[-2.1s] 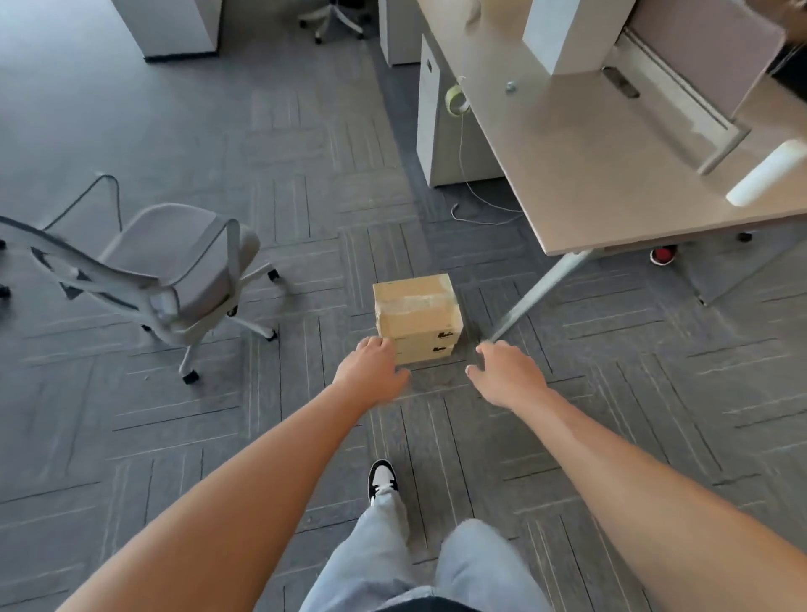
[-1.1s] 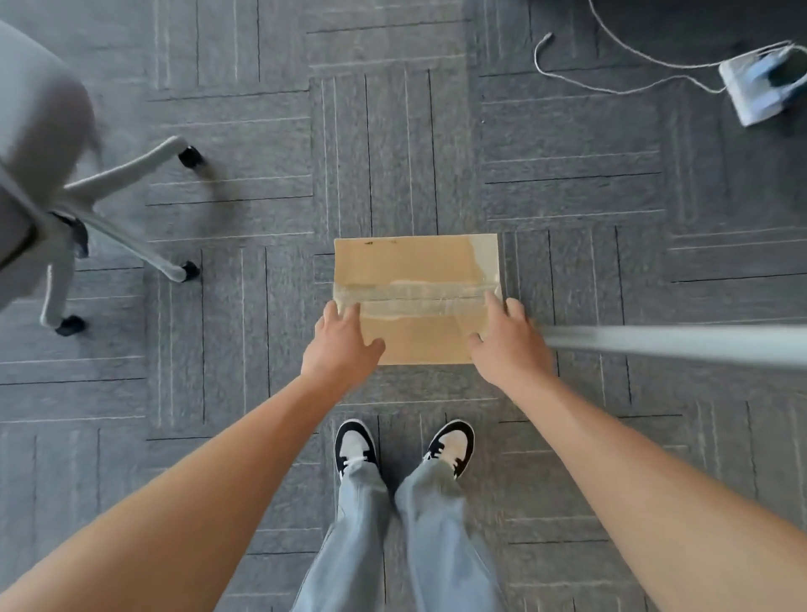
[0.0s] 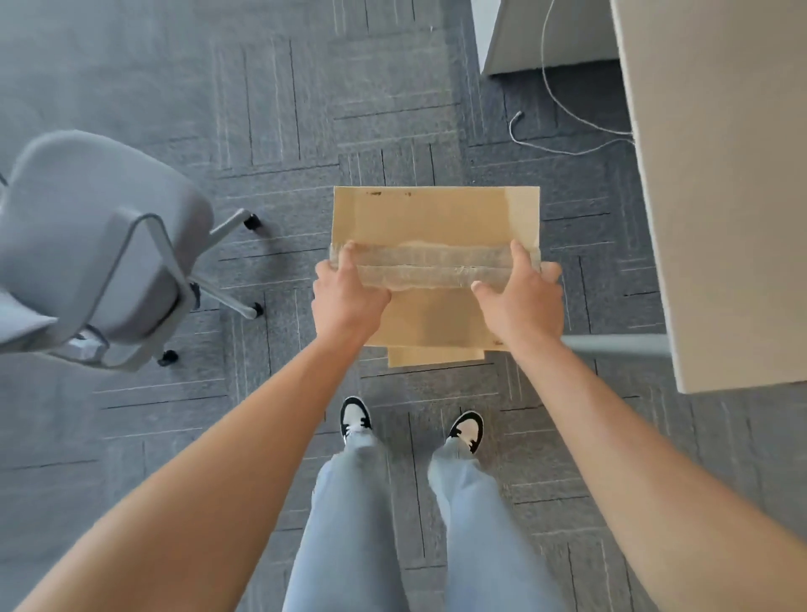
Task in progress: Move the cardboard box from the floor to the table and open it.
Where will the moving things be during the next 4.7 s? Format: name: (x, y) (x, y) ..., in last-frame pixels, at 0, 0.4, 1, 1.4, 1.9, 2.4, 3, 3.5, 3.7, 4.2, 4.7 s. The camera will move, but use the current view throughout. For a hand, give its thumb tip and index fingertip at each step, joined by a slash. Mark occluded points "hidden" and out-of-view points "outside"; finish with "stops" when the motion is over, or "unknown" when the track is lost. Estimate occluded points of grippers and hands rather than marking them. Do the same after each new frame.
brown cardboard box: (435, 268) (403, 176) (581, 34) outside outside outside outside outside outside outside outside
left hand: (384, 294)/(354, 247) (321, 177)/(293, 109) outside outside outside outside outside outside outside outside outside
right hand: (475, 281)/(517, 242) (454, 197)/(524, 165) (636, 68)/(707, 87) (789, 20)/outside outside outside outside outside outside outside outside

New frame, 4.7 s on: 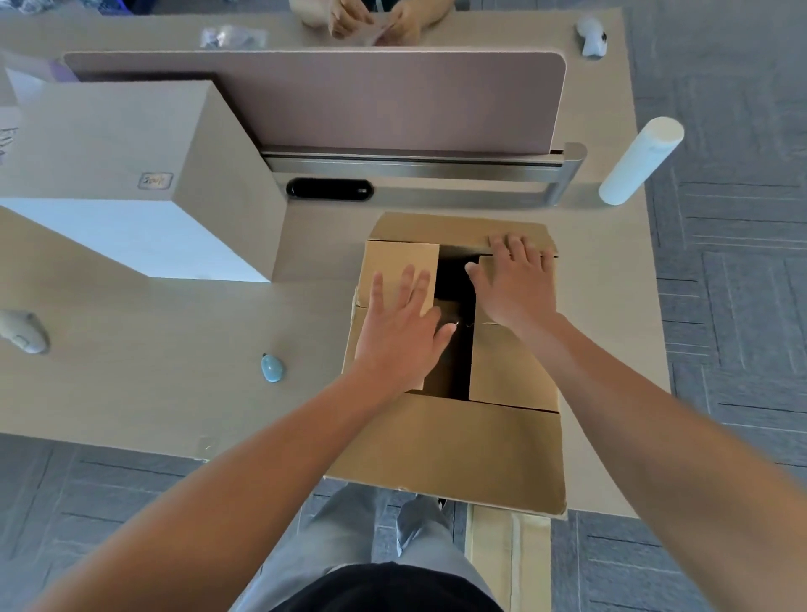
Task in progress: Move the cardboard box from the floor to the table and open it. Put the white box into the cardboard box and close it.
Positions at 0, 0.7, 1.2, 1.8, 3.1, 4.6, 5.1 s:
brown cardboard box: (454, 341) (443, 334) (449, 335) (453, 335) (461, 319) stops
white box: (126, 164) (126, 164) (126, 164) (126, 164) (126, 164) (145, 224) (215, 164)
left hand: (452, 323)/(431, 314) (344, 323)/(306, 280) (400, 361)/(344, 324) (399, 361)/(345, 324) (115, 259)/(79, 234) (75, 220)/(20, 197) (127, 162)/(59, 109)
right hand: (474, 262)/(495, 236) (449, 313)/(467, 266) (439, 365)/(459, 354) (530, 380)/(579, 348) (196, 257)/(221, 208) (108, 203)/(176, 159) (178, 139)/(279, 89)

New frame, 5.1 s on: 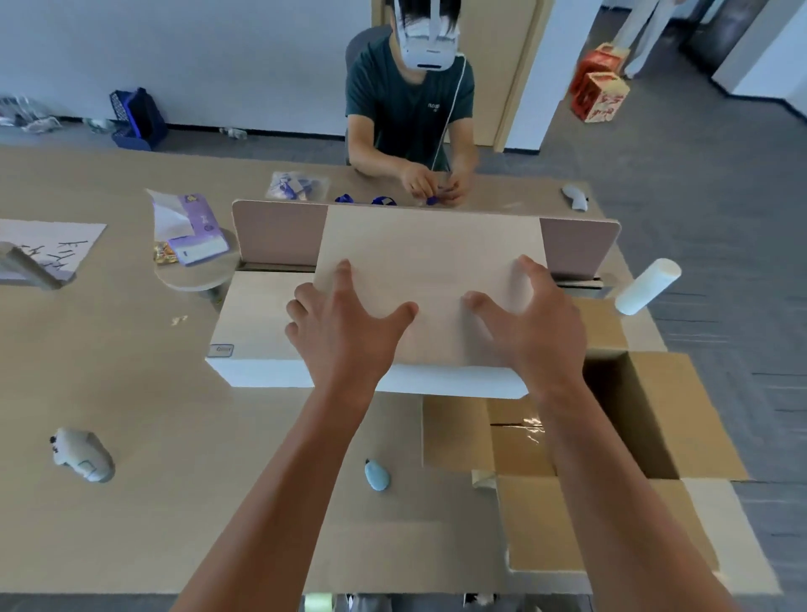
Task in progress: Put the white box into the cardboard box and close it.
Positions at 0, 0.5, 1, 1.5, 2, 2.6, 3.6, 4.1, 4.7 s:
white box: (431, 297) (648, 368) (630, 385) (615, 400) (608, 409) (623, 411) (652, 418) stops
left hand: (414, 301)/(342, 259) (628, 367)/(554, 324) (603, 397)/(533, 359) (583, 419)/(530, 388) (571, 438)/(527, 402) (584, 459)/(552, 419) (608, 457)/(578, 418) (607, 456)/(574, 419) (554, 458)/(529, 418)
right hand: (470, 287)/(524, 255) (685, 355)/(713, 331) (646, 376)/(664, 351) (621, 402)/(642, 380) (621, 425)/(637, 403) (627, 455)/(628, 423) (670, 455)/(685, 425) (702, 440)/(729, 419) (602, 459)/(615, 416)

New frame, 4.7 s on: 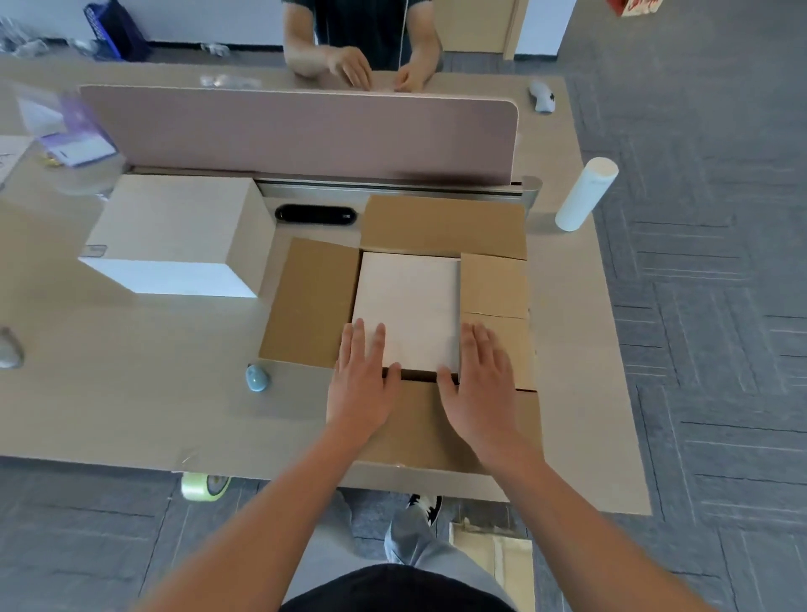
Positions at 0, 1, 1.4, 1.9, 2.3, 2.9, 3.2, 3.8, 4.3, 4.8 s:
brown cardboard box: (435, 328) (438, 324) (433, 325) (439, 309) (435, 307) (435, 314) (436, 317) (433, 327) (437, 325) (444, 319)
left hand: (394, 361)/(378, 322) (429, 333)/(418, 285) (461, 372)/(462, 339) (472, 362)/(463, 344) (430, 286)/(420, 271) (445, 361)/(421, 312) (445, 362)/(422, 313) (447, 361)/(411, 322) (427, 346)/(398, 298) (417, 343)/(393, 295)
right hand: (444, 366)/(470, 324) (449, 379)/(468, 353) (501, 435)/(542, 409) (535, 407)/(580, 394) (496, 341)/(508, 335) (502, 264)/(523, 243) (488, 227)/(524, 217) (494, 306)/(508, 290) (470, 340)/(497, 310) (468, 331)/(493, 303)

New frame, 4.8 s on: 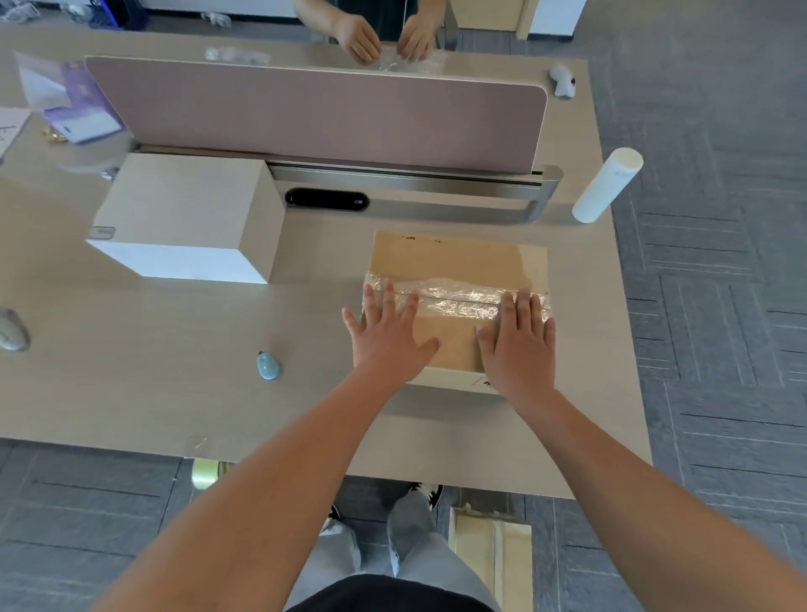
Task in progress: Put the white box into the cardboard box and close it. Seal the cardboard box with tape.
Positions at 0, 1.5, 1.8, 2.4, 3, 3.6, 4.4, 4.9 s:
roll of yellowish clear tape: (208, 473) (205, 466) (205, 474) (189, 502) (175, 510) (134, 513) (248, 437) (424, 362)
small light blue cutter: (267, 366) (267, 366) (268, 364) (271, 380) (272, 394) (216, 406) (354, 400) (531, 355)
left hand: (436, 336)/(412, 286) (202, 471)/(195, 461) (203, 470)/(197, 464) (188, 485)/(199, 466) (179, 478)/(191, 464) (142, 493)/(162, 468) (263, 429)/(270, 376) (432, 390)/(430, 344)
right hand: (488, 324)/(513, 297) (240, 404)/(255, 375) (244, 401)/(261, 380) (251, 415)/(261, 392) (258, 425)/(269, 410) (167, 469)/(209, 417) (315, 408)/(323, 420) (515, 351)/(507, 364)

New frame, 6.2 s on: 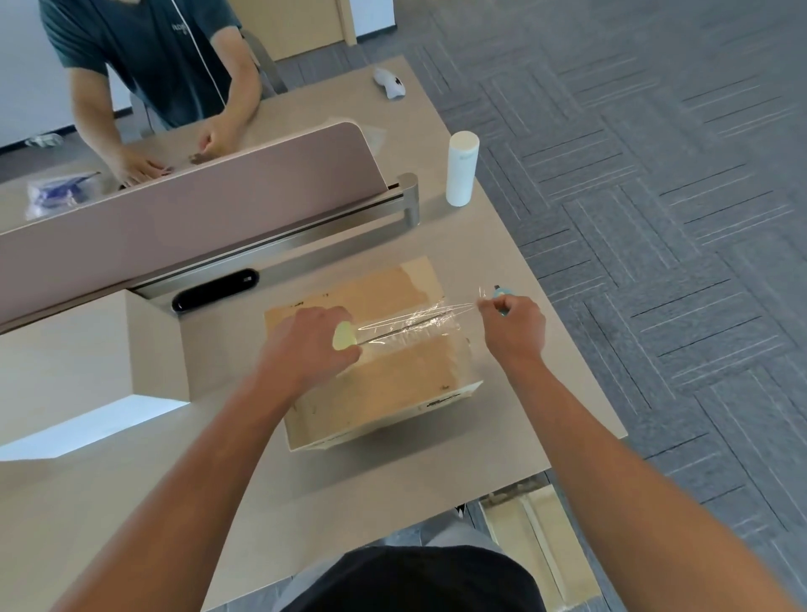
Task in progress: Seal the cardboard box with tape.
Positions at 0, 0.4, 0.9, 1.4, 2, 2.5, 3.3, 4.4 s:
roll of yellowish clear tape: (338, 336) (343, 327) (344, 329) (345, 327) (338, 327) (327, 338) (303, 349) (296, 349)
small light blue cutter: (502, 298) (496, 299) (488, 303) (470, 314) (457, 303) (463, 308) (460, 293) (396, 290)
left hand: (358, 343)/(351, 314) (360, 336)/(355, 310) (376, 339)/(360, 302) (375, 334)/(360, 300) (368, 327)/(353, 300) (344, 353)/(322, 315) (318, 360)/(309, 321) (306, 364)/(300, 328)
right hand: (482, 297)/(483, 312) (482, 305)/(493, 329) (474, 310)/(489, 331) (458, 325)/(474, 341) (436, 309)/(443, 335) (411, 326)/(451, 322) (412, 328)/(444, 309) (371, 332)/(391, 292)

